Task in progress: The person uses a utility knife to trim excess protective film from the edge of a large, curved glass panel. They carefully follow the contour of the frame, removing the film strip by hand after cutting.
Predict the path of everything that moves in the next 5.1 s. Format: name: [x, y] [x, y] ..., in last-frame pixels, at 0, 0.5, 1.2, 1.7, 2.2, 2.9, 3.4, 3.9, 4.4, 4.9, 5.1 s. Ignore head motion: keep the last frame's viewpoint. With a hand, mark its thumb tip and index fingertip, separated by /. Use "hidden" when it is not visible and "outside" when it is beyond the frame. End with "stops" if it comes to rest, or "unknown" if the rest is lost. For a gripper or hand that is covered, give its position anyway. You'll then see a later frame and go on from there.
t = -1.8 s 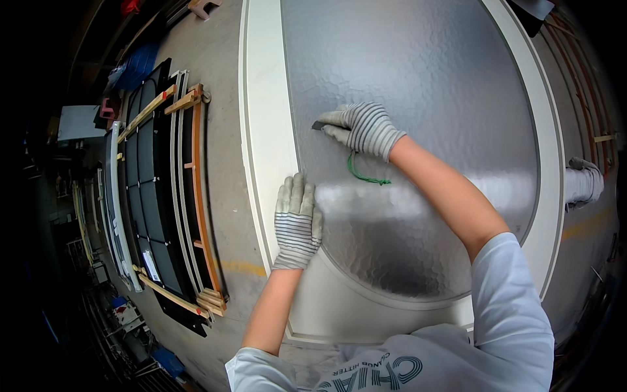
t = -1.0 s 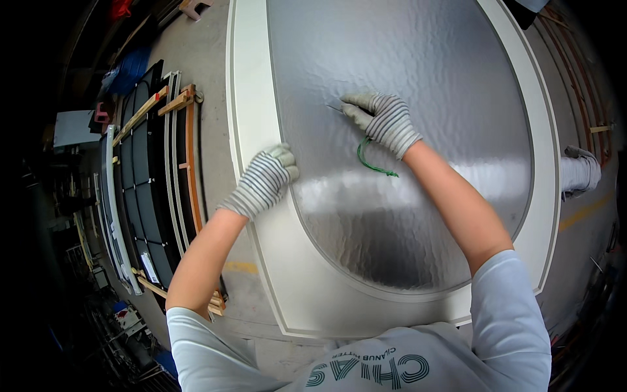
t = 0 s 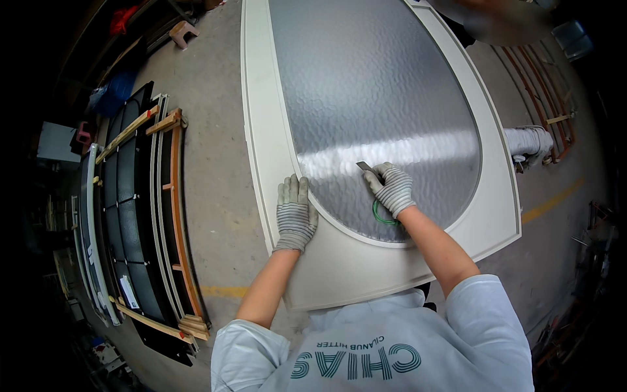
small knife with green cord: [365, 168] [315, 139] [296, 146] [297, 151] [296, 140] [297, 148] [297, 136] [304, 149] [303, 138] stops
left hand: [309, 206]/[303, 178] [294, 183]/[294, 152] [292, 177]/[292, 154] stops
right hand: [367, 174]/[373, 176] [320, 142]/[318, 136] [301, 153]/[301, 145] [302, 155]/[304, 153] [302, 148]/[303, 145] [302, 155]/[302, 146] [306, 141]/[303, 136] [313, 145]/[304, 140] stops

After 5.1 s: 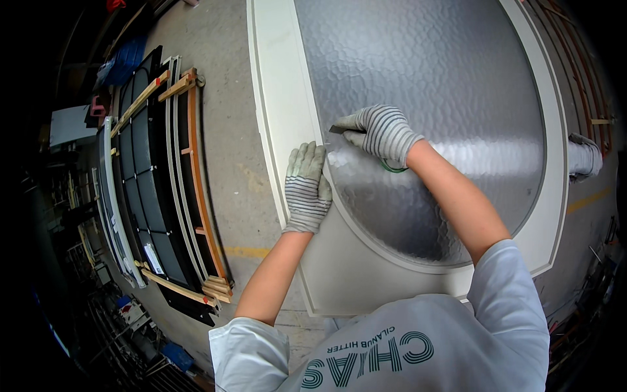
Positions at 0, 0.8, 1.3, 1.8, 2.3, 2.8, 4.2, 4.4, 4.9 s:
small knife with green cord: [338, 129] [338, 135] [334, 134] [332, 131] [333, 155] [341, 162] [344, 160] [347, 159] [347, 166]
right hand: [351, 136]/[340, 126] [351, 140]/[341, 130] [346, 139]/[337, 129] [342, 140]/[333, 128] [344, 165]/[340, 153] [352, 173]/[342, 158] [355, 174]/[349, 160] [357, 176]/[350, 157] [361, 177]/[353, 161]

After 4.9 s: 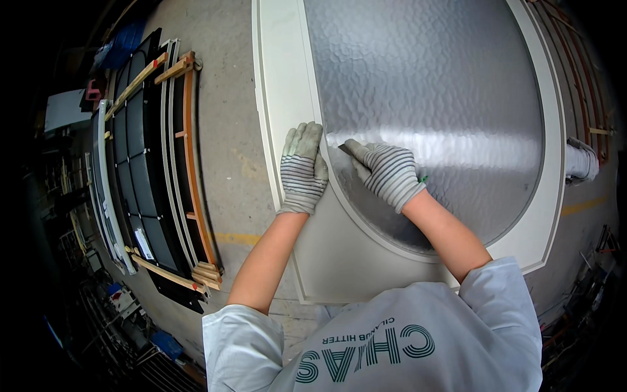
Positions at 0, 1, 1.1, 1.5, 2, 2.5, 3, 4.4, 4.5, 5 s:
small knife with green cord: [345, 149] [343, 157] [341, 158] [337, 149] [337, 160] [331, 142] [332, 152] [332, 153] [332, 148] [326, 148]
right hand: [358, 161]/[351, 145] [358, 174]/[350, 153] [355, 175]/[348, 153] [354, 160]/[342, 145] [350, 174]/[344, 154] [342, 159]/[341, 139] [338, 160]/[342, 152] [341, 164]/[340, 149] [341, 163]/[340, 143] [334, 168]/[336, 150]

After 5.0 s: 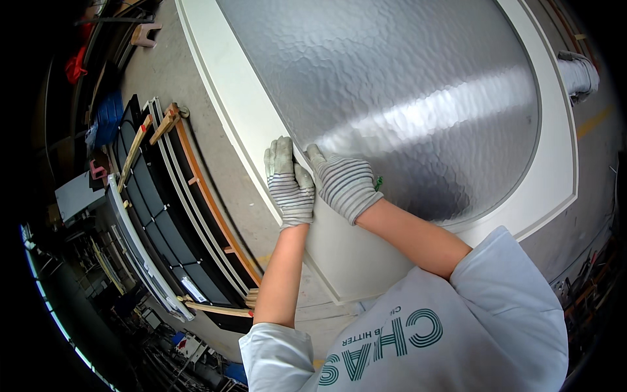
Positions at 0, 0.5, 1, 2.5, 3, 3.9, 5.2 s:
small knife with green cord: [308, 155] [307, 152] [303, 147] [308, 153] [325, 144] [302, 130] [296, 112]
left hand: [294, 167]/[287, 140] [297, 163]/[287, 138] [296, 163]/[288, 138] [296, 160]/[286, 137] [280, 149]/[282, 118] [324, 192]/[312, 163] [326, 187]/[316, 161]
right hand: [322, 171]/[319, 152] [323, 166]/[318, 149] [319, 153]/[308, 137] [323, 159]/[315, 147] [340, 150]/[328, 139] [313, 132]/[304, 123] [308, 115]/[297, 107]

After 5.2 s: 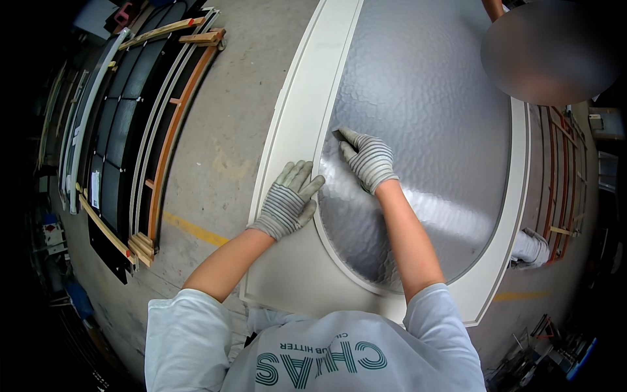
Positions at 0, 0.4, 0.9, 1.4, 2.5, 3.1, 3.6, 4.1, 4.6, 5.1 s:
small knife with green cord: [338, 135] [333, 139] [337, 147] [330, 156] [333, 156] [332, 156] [330, 155] [335, 149] stops
right hand: [345, 145]/[340, 132] [340, 147]/[337, 136] [343, 159]/[339, 145] [338, 166]/[335, 152] [338, 164]/[336, 149] [339, 166]/[336, 148] [338, 166]/[335, 148] [340, 161]/[339, 145] stops

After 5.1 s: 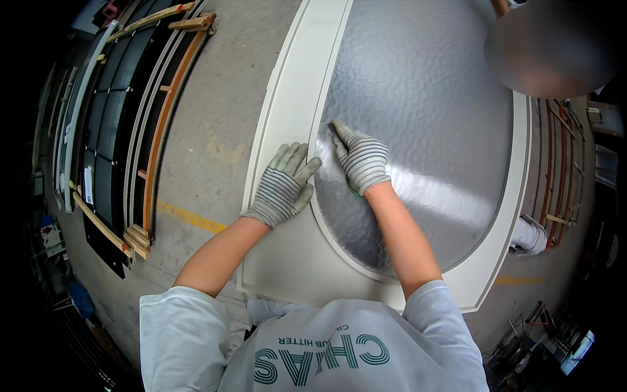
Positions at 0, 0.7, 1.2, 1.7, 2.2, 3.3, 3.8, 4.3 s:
small knife with green cord: [332, 127] [332, 131] [333, 129] [334, 128] [329, 131] [330, 152] stops
right hand: [339, 141]/[334, 124] [339, 138]/[337, 125] [339, 134]/[337, 123] [339, 136]/[339, 123] [334, 140]/[332, 127] [339, 162]/[334, 147] stops

